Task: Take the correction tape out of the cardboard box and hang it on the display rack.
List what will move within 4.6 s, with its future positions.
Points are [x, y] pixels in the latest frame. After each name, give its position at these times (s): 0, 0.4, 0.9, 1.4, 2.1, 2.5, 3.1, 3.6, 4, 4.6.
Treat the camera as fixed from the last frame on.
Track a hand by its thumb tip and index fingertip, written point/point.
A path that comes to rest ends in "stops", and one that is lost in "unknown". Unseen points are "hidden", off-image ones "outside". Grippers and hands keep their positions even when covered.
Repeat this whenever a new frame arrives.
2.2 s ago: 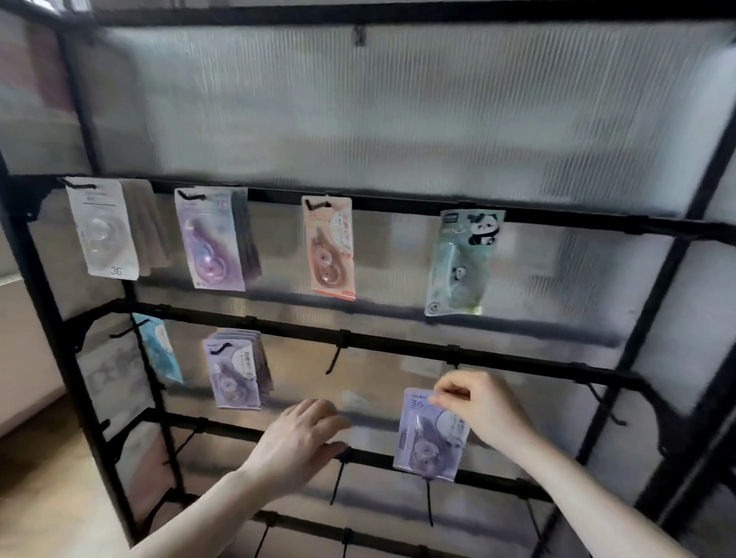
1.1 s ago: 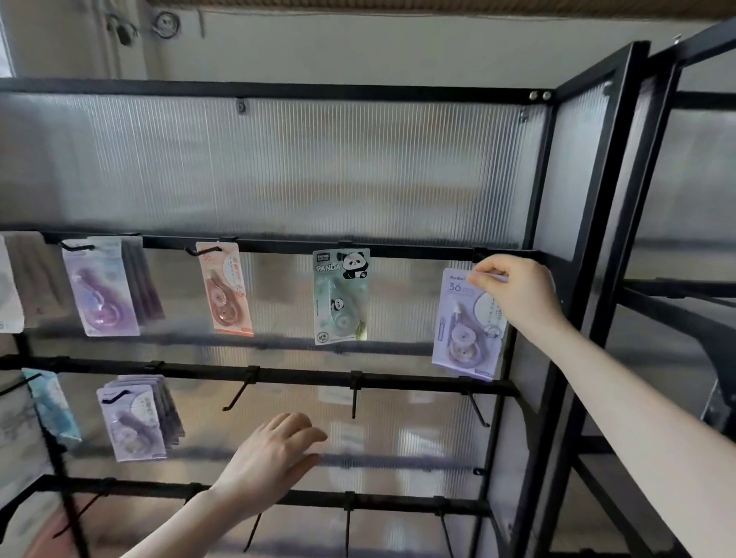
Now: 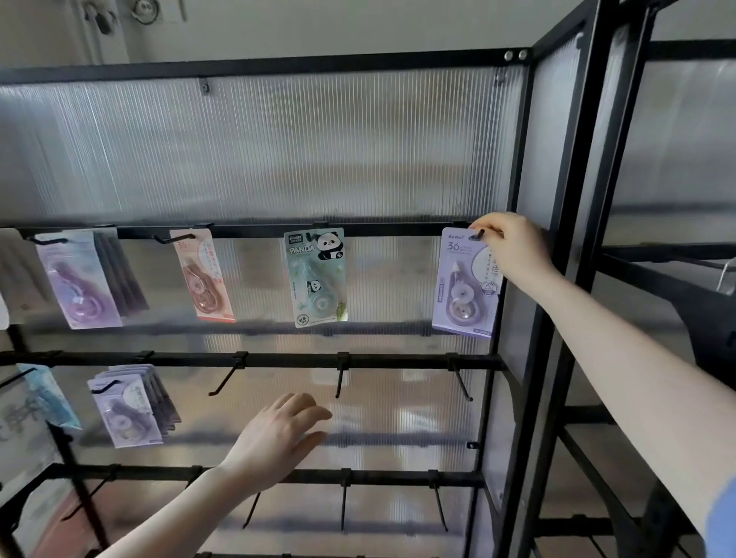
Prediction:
purple correction tape pack: [468, 282] [462, 275] [467, 279] [453, 275] stops
left hand: [324, 431]/[330, 419] [325, 428]/[328, 409] [307, 437]/[305, 412] [240, 450]/[241, 419] outside outside outside outside outside outside
right hand: [485, 227]/[470, 229] [492, 229]/[466, 227] [497, 246]/[484, 214] [388, 345]/[384, 312] outside/[245, 543] outside outside outside outside outside

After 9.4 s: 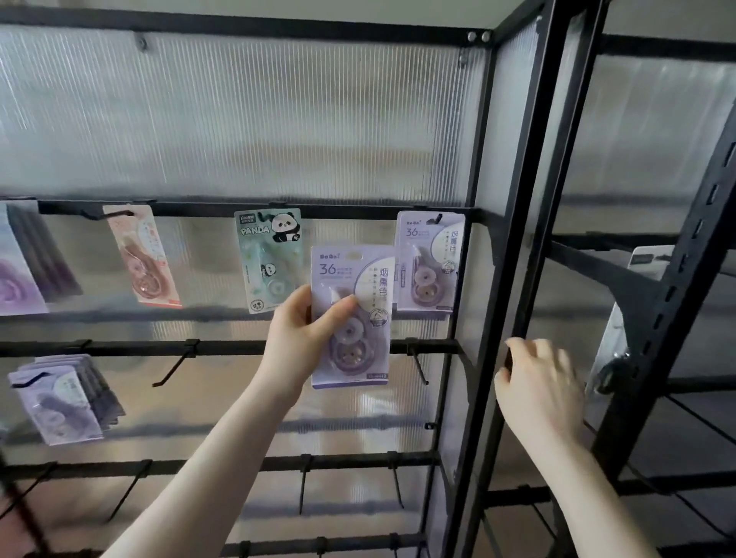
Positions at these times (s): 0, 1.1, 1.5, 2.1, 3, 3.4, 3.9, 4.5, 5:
purple correction tape pack: [352, 315] [431, 273] [429, 265] [432, 264] [432, 264] [432, 264] hidden hidden hidden
left hand: [358, 297]/[342, 301] [438, 253]/[417, 269] [430, 266]/[410, 268] [332, 356]/[318, 345] [144, 487]/[137, 465] [175, 541]/[167, 512] outside/[139, 547] outside outside
right hand: [506, 365]/[512, 341] [502, 388]/[509, 365] [501, 392]/[507, 364] [462, 412]/[465, 383] [281, 513]/[293, 471] outside/[285, 505] outside/[264, 519] outside outside

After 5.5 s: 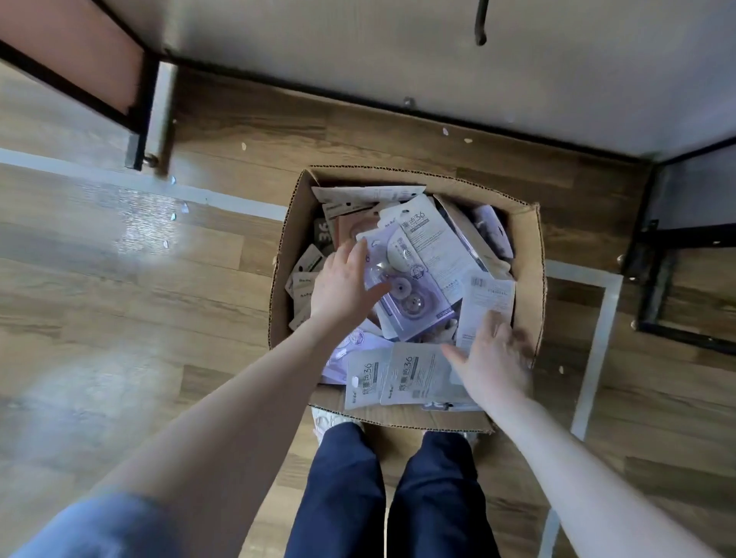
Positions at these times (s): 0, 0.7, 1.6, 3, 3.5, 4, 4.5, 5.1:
purple correction tape pack: [405, 288] [405, 283] [376, 286] hidden hidden hidden hidden hidden
blue correction tape pack: [483, 313] [509, 296] [469, 359] hidden hidden hidden hidden hidden
left hand: [389, 279]/[361, 236] [380, 248]/[376, 245] [328, 259]/[325, 260] unknown
right hand: [443, 339]/[492, 310] [507, 309]/[514, 268] [459, 381]/[474, 295] unknown

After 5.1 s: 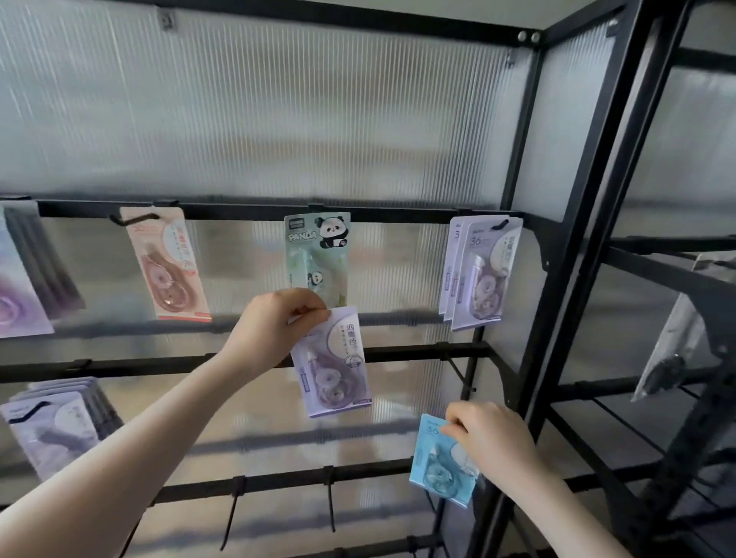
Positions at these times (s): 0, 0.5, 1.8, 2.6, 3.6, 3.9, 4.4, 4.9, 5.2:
purple correction tape pack: [331, 361] [445, 311] [493, 275] [489, 272] hidden hidden hidden hidden hidden
blue correction tape pack: [445, 460] [503, 447] [520, 452] [496, 461] [161, 524] outside outside outside outside
left hand: [322, 313]/[320, 316] [438, 251]/[437, 257] [483, 214]/[485, 225] [450, 240]/[448, 216] outside outside outside outside outside
right hand: [438, 415]/[457, 425] [495, 399]/[513, 412] [509, 402]/[526, 416] [481, 413]/[500, 425] [145, 472]/[166, 474] outside/[22, 516] outside outside outside

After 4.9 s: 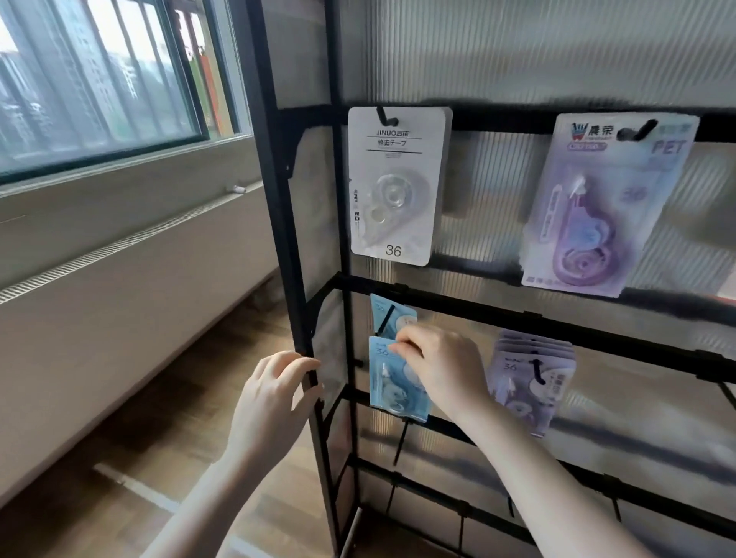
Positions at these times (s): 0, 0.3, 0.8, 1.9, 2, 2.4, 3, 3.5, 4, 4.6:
blue correction tape pack: [398, 379] [369, 364] [375, 370] [386, 344] [386, 344] [386, 344] [386, 344] hidden hidden hidden
left hand: [318, 392]/[314, 371] [289, 384]/[288, 370] [288, 398]/[286, 381] [348, 412]/[346, 392] [363, 422]/[359, 400] [418, 501]/[416, 460] outside/[506, 550] outside outside outside
right hand: [393, 347]/[403, 351] [364, 325]/[372, 335] [379, 316]/[382, 326] [441, 380]/[444, 356] [457, 402]/[455, 380] [555, 521]/[561, 485] outside outside outside outside

